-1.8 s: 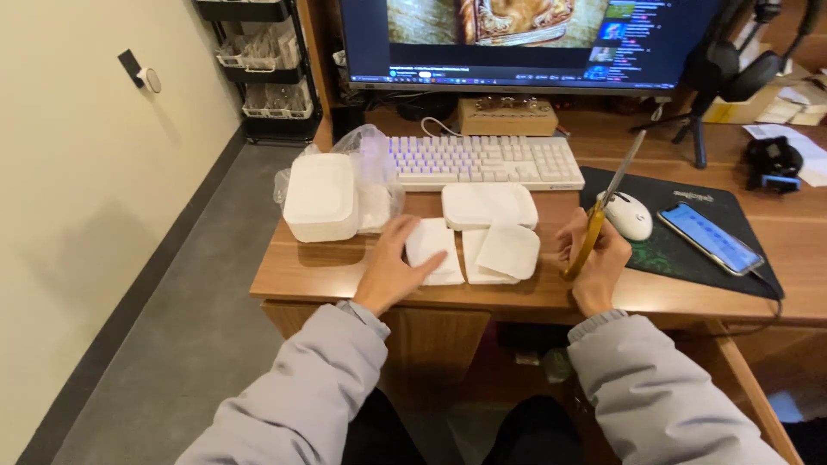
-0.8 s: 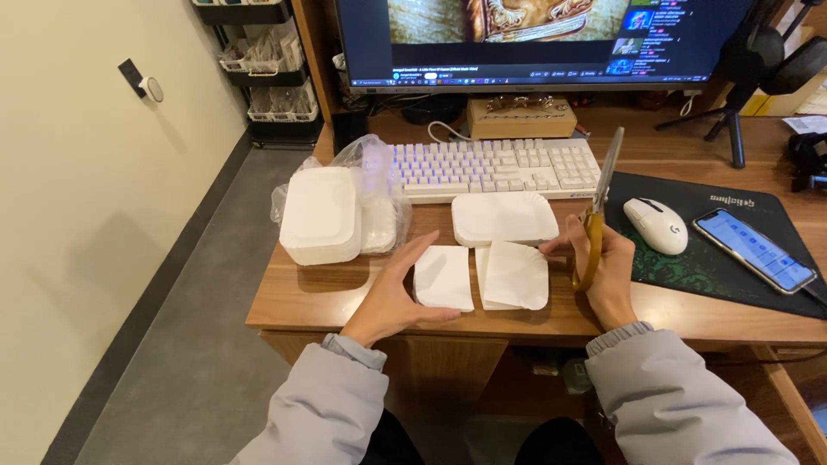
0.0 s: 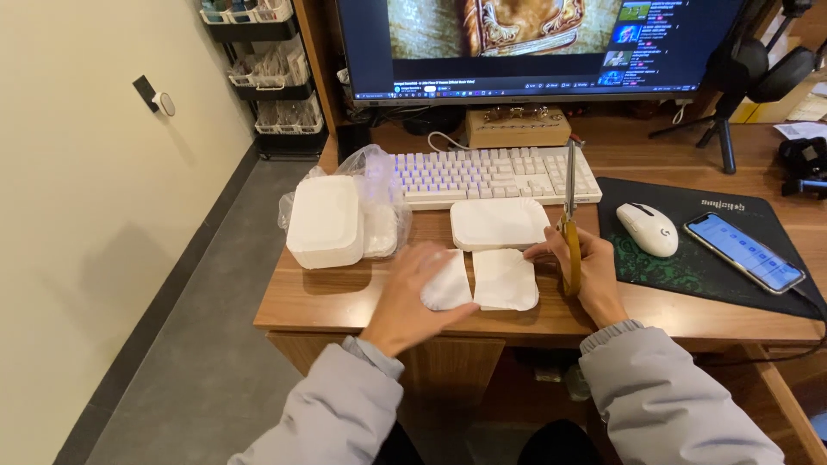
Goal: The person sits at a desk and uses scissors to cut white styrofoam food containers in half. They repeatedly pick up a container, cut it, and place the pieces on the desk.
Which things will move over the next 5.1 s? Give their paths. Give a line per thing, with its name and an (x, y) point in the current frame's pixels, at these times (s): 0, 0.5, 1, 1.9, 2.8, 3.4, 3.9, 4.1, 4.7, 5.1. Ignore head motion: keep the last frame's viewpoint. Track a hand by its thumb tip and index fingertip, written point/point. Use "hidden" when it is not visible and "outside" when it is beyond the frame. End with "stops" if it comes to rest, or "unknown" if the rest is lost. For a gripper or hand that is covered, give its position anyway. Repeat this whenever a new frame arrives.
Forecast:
yellow-handled scissors: (570, 223) (575, 223) (572, 224) (587, 212) (585, 208) (540, 239) (478, 263) (478, 262) (491, 268) (491, 266)
white disposable tray: (500, 220) (500, 220) (500, 220) (502, 218) (477, 166) (454, 124) (438, 113) (470, 134) (484, 179) (477, 183)
left hand: (477, 316)/(458, 258) (514, 307)/(493, 285) (515, 305)/(491, 299) (478, 247)/(471, 205) (458, 215)/(420, 154) (407, 180)/(369, 145) (376, 145)/(356, 115) (417, 173)/(383, 133) (433, 208)/(420, 173) (427, 209)/(420, 175)
right hand: (539, 226)/(538, 254) (553, 225)/(551, 245) (545, 228)/(541, 242) (569, 214)/(558, 255) (576, 230)/(577, 240) (525, 256)/(517, 260) (471, 279)/(460, 280) (472, 278)/(458, 280) (485, 283)/(465, 283) (486, 281)/(464, 282)

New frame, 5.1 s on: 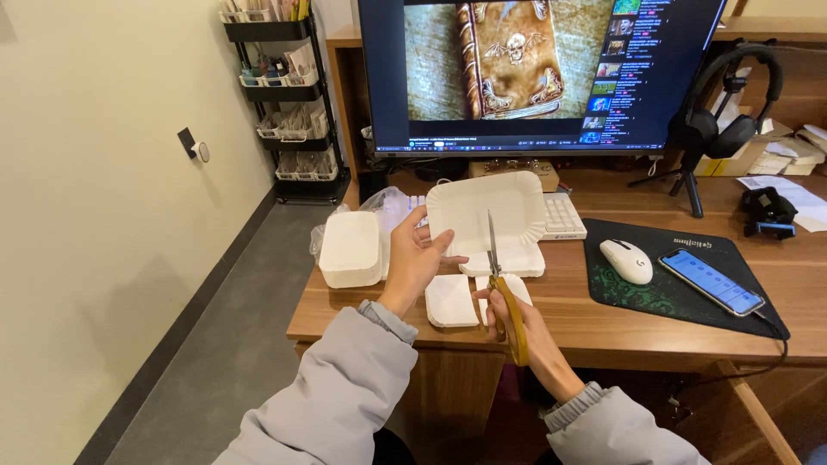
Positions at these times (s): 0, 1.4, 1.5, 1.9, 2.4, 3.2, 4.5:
yellow-handled scissors: (498, 279) (496, 286) (493, 286) (494, 288) (496, 288) (501, 294) (535, 353)
white disposable tray: (486, 213) (486, 216) (482, 218) (487, 232) (488, 233) (491, 253) (440, 277)
left hand: (447, 232)/(441, 206) (448, 238)/(438, 207) (457, 239)/(431, 194) (468, 252)/(440, 188) (470, 256)/(439, 180) (479, 279)/(463, 210) (462, 306)/(428, 246)
right hand: (494, 289)/(475, 294) (482, 299)/(485, 326) (479, 303)/(485, 329) (478, 299)/(478, 323) (477, 301)/(482, 327) (483, 308)/(482, 327) (518, 350)/(514, 357)

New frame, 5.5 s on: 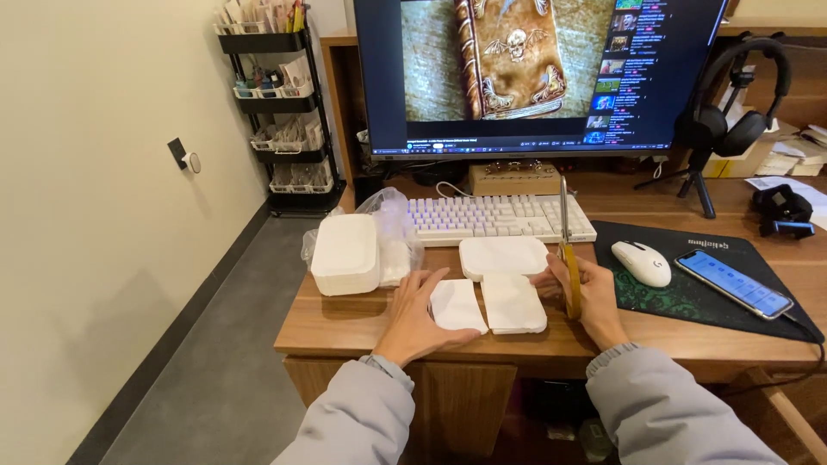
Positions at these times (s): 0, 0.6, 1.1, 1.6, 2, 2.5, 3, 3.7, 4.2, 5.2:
yellow-handled scissors: (566, 249) (584, 239) (573, 233) (570, 231) (570, 230) (574, 230) (579, 229) (573, 232) stops
left hand: (481, 343)/(446, 270) (478, 323)/(453, 273) (450, 260)/(458, 248) (451, 268)/(465, 245) (452, 267)/(465, 245) (455, 261)/(460, 243) (460, 261)/(464, 246) (463, 269)/(468, 247) (461, 271)/(467, 248) (453, 246)/(452, 233)
right hand: (544, 253)/(542, 275) (566, 252)/(566, 257) (558, 252)/(561, 251) (558, 252)/(560, 256) (558, 250)/(558, 256) (551, 238)/(556, 247) (555, 235)/(559, 245) (549, 238)/(555, 253) (558, 241)/(558, 256) (551, 247)/(551, 249)

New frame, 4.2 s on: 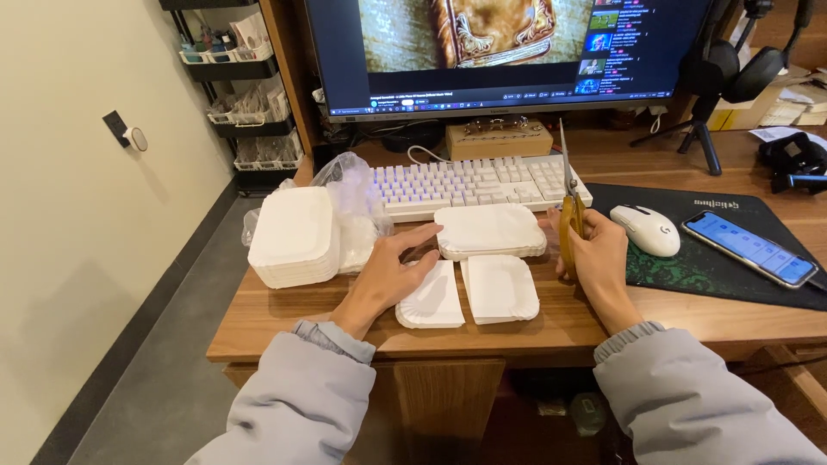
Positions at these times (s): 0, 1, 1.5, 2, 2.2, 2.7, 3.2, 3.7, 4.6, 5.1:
yellow-handled scissors: (570, 199) (564, 202) (566, 204) (588, 186) (585, 204) (475, 276) (475, 275) (472, 278) (483, 288) (485, 292)
white disposable tray: (488, 226) (475, 215) (474, 196) (452, 192) (418, 126) (419, 113) (455, 162) (458, 178) (471, 174) (479, 189)
left hand: (435, 254)/(442, 225) (423, 223)/(421, 207) (426, 207)/(415, 187) (416, 212)/(404, 178) (370, 149)/(359, 116) (380, 153)/(346, 116) (414, 191)/(393, 156) (414, 205)/(396, 171) (427, 202)/(408, 172) (433, 223)/(416, 189)
right hand: (552, 211)/(552, 229) (544, 219)/(543, 221) (540, 215)/(543, 217) (555, 191)/(535, 198) (550, 207)/(523, 227) (471, 294)/(444, 301) (471, 289)/(442, 301) (469, 295)/(442, 304) (456, 310)/(470, 356) (454, 310)/(465, 352)

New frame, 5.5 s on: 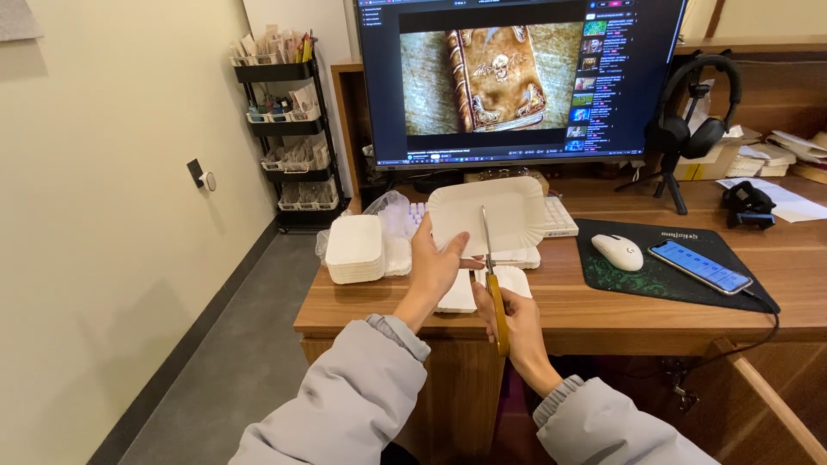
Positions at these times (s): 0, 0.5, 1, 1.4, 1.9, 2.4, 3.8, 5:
yellow-handled scissors: (491, 275) (494, 277) (497, 280) (496, 290) (495, 305) (590, 242) (555, 234) (550, 238)
white disposable tray: (486, 216) (491, 229) (492, 239) (488, 255) (467, 279) (445, 257) (466, 274) (463, 274)
left hand: (461, 232)/(449, 213) (465, 246)/(454, 230) (463, 253)/(452, 239) (472, 267)/(458, 250) (474, 294)/(460, 269) (450, 270)/(429, 231) (473, 309)/(457, 258) (526, 294)/(509, 296)
right hand: (470, 286)/(480, 313) (474, 292)/(482, 314) (473, 291)/(483, 317) (478, 298)/(480, 325) (478, 316)/(480, 342) (566, 253)/(566, 268) (536, 240)/(533, 249) (531, 241)/(532, 250)

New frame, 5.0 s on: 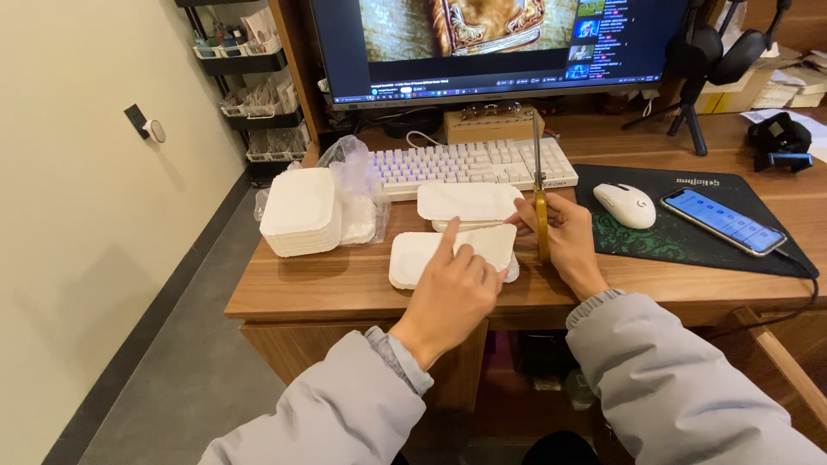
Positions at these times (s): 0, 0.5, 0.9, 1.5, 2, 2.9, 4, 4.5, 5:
yellow-handled scissors: (539, 196) (534, 196) (535, 197) (530, 199) (557, 186) (524, 192) (443, 242) (457, 238) (460, 240)
white disposable tray: (469, 201) (469, 201) (469, 201) (469, 201) (469, 201) (459, 195) (413, 107) (438, 144) (441, 150)
left hand: (504, 271)/(484, 273) (515, 281)/(497, 281) (520, 273)/(495, 277) (505, 282)/(468, 251) (497, 285)/(465, 253) (424, 210)/(410, 179) (384, 149)/(367, 121) (408, 180)/(393, 150) (413, 188)/(400, 164)
right hand: (514, 201)/(515, 211) (506, 206)/(511, 217) (507, 205)/(505, 215) (504, 207)/(509, 220) (530, 193)/(533, 208) (518, 224)/(518, 219) (426, 253)/(426, 280) (441, 248)/(431, 262) (445, 248)/(434, 263)

